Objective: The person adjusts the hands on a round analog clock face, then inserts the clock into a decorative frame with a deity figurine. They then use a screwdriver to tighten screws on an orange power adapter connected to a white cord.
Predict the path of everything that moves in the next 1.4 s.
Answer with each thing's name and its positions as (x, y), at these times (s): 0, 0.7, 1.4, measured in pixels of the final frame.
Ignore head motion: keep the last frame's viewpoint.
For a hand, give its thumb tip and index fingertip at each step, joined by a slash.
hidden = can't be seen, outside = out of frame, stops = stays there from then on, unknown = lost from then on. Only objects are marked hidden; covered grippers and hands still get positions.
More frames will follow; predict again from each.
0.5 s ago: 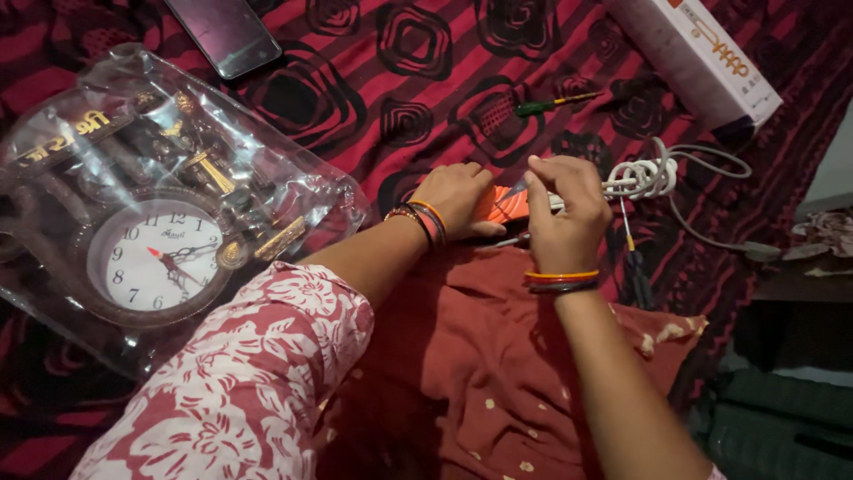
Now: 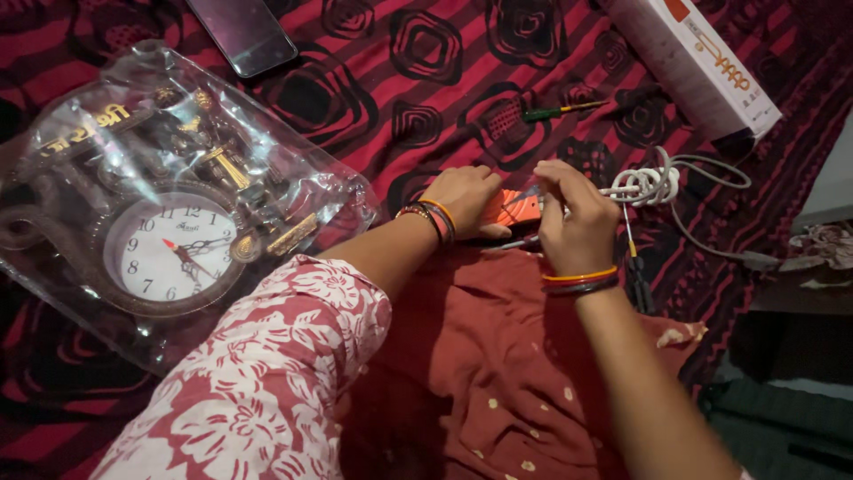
small blue translucent screwdriver: (530, 192) (558, 190) (547, 280)
left hand: (505, 234)/(491, 190) (507, 237)/(498, 191) (489, 208)/(498, 167)
right hand: (551, 187)/(546, 169) (602, 184)/(598, 162) (639, 260)/(658, 251)

